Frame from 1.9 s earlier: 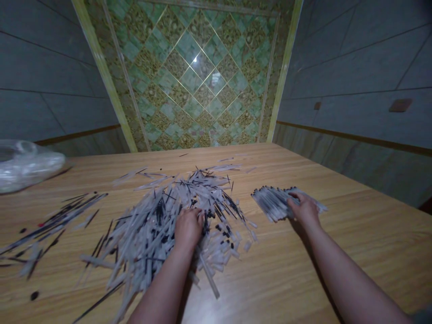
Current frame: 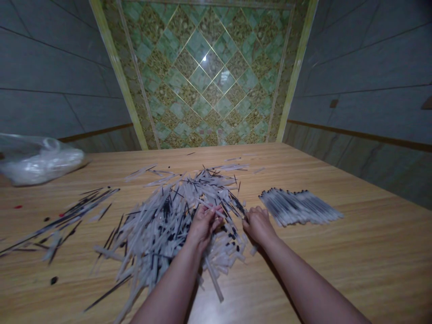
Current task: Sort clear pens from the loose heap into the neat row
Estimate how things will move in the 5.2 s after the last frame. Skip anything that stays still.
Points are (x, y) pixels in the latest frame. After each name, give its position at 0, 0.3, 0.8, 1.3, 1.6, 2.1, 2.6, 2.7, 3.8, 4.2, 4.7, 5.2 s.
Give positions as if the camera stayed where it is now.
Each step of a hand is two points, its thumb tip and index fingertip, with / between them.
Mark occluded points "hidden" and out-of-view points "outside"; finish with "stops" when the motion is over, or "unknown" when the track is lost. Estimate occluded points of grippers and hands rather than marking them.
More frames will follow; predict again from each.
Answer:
left hand: (217, 209)/(213, 207) (219, 208)/(215, 205) (222, 210)/(218, 203) (215, 207)/(212, 207) (213, 206)/(209, 205) (213, 206)/(208, 206) (210, 206)/(205, 206) (209, 205)/(203, 208) (211, 207)/(211, 205) (210, 206)/(209, 205) (213, 206)/(213, 206) (214, 207)/(213, 206)
right hand: (246, 220)/(247, 223) (243, 221)/(247, 224) (253, 212)/(252, 215) (261, 203)/(256, 201) (262, 203)/(258, 201) (262, 203)/(257, 201) (263, 203)/(256, 202) (261, 203)/(255, 203) (246, 217)/(241, 205) (243, 224)/(245, 226) (232, 224)/(225, 218) (232, 226)/(227, 222)

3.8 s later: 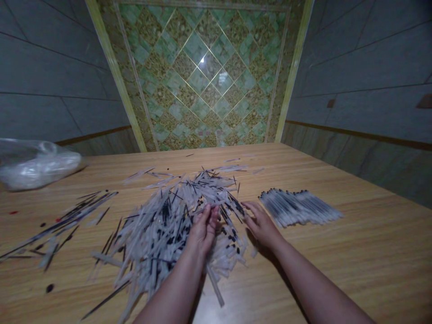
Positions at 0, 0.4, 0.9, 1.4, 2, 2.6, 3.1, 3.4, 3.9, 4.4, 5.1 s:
clear pen: (211, 209) (210, 209) (213, 210) (215, 211) (215, 211) (224, 211) stops
left hand: (211, 209)/(210, 207) (210, 208)/(209, 207) (212, 209)/(212, 208) (214, 209)/(213, 208) (214, 210)/(213, 208) (220, 212)/(219, 210) (221, 212)/(220, 210) (222, 213)/(220, 210) (225, 215)/(224, 212) stops
right hand: (247, 219)/(241, 207) (243, 226)/(245, 228) (232, 226)/(225, 221) (232, 228)/(227, 224) (230, 238)/(229, 238) (242, 210)/(240, 207) (242, 211)/(239, 208) (242, 212)/(239, 209) (245, 208)/(242, 219) (246, 209)/(243, 216) (245, 211)/(242, 213)

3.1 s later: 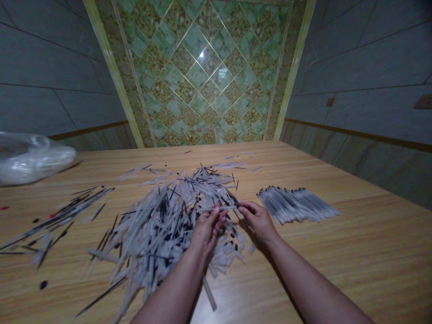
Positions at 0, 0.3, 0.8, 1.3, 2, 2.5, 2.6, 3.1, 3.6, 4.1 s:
clear pen: (221, 208) (222, 208) (220, 212) (220, 211) (221, 211) (222, 211) (222, 211) (214, 211) (228, 213) (236, 216)
clear pen cap: hidden hidden hidden hidden hidden hidden hidden (240, 238) (248, 204) (245, 207)
left hand: (219, 209)/(218, 207) (220, 210)/(218, 207) (223, 212)/(222, 209) (223, 212)/(222, 209) (224, 213)/(223, 209) (225, 213)/(223, 209) (225, 213)/(224, 209) (219, 208)/(220, 215) (232, 220)/(234, 216) (235, 223)/(240, 221)
right hand: (240, 208)/(237, 205) (240, 209)/(237, 206) (243, 205)/(240, 216) (244, 207)/(241, 213) (243, 208)/(240, 211) (244, 208)/(241, 210) (243, 209)/(240, 210) (241, 237)/(241, 236) (249, 205)/(246, 201) (247, 205)/(245, 204)

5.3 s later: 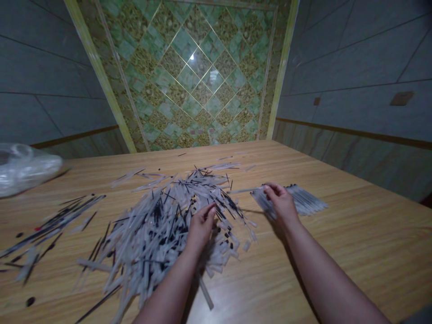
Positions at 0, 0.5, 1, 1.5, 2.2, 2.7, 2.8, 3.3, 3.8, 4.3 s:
clear pen: (248, 190) (296, 196) hidden hidden hidden hidden hidden hidden hidden hidden
left hand: (216, 209)/(217, 204) (217, 218)/(221, 214) (234, 243)/(235, 232) (219, 223)/(221, 222) (197, 220)/(194, 210) (195, 212)/(193, 201) (194, 206)/(192, 197) (194, 204)/(193, 202) (196, 202)/(194, 203) (198, 201)/(196, 203)
right hand: (265, 187)/(263, 185) (291, 194)/(290, 191) (253, 249)/(249, 228) (232, 226)/(232, 219) (235, 220)/(233, 214) (236, 219)/(233, 213) (236, 218)/(233, 213) (227, 222)/(230, 224) (229, 222)/(235, 226) (230, 226)/(234, 226)

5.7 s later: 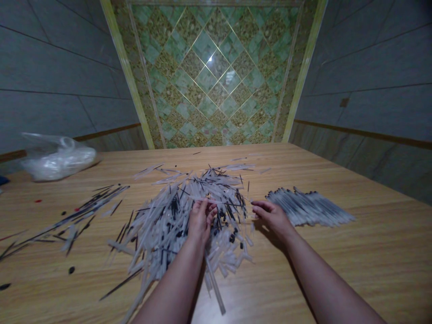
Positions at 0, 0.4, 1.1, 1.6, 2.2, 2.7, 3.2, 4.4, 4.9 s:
clear pen: (205, 200) (210, 205) (212, 202) (213, 203) (217, 205) (220, 206) (226, 209) stops
left hand: (209, 199)/(208, 201) (217, 203)/(214, 204) (209, 202)/(209, 202) (213, 203)/(211, 202) (216, 205)/(215, 203) (219, 206)/(218, 205) (225, 209)/(224, 207) (230, 211)/(228, 209) (230, 211)/(228, 208)
right hand: (254, 207)/(251, 204) (255, 204)/(252, 198) (258, 208)/(255, 205) (237, 228)/(232, 225) (238, 232)/(235, 232) (242, 223)/(235, 217) (245, 212)/(243, 204) (247, 211)/(244, 211) (248, 212)/(245, 212)

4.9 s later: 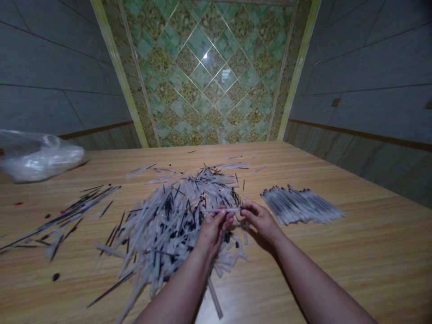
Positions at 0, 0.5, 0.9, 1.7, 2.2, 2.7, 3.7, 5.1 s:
clear pen: (222, 210) (223, 210) (223, 210) (220, 210) (217, 208) (220, 207) (235, 213) (237, 220)
clear pen cap: hidden hidden hidden hidden hidden (239, 224) (252, 204) (246, 215)
left hand: (226, 211)/(224, 208) (226, 211)/(224, 208) (226, 211)/(224, 208) (220, 207)/(219, 209) (218, 205)/(223, 206) (224, 210)/(223, 204) (235, 220)/(237, 213) (236, 221)/(238, 231)
right hand: (243, 211)/(241, 211) (245, 209)/(241, 211) (244, 211)/(240, 206) (243, 214)/(246, 218) (245, 242)/(244, 237) (248, 241)/(237, 227) (254, 205)/(249, 203) (247, 214)/(245, 214)

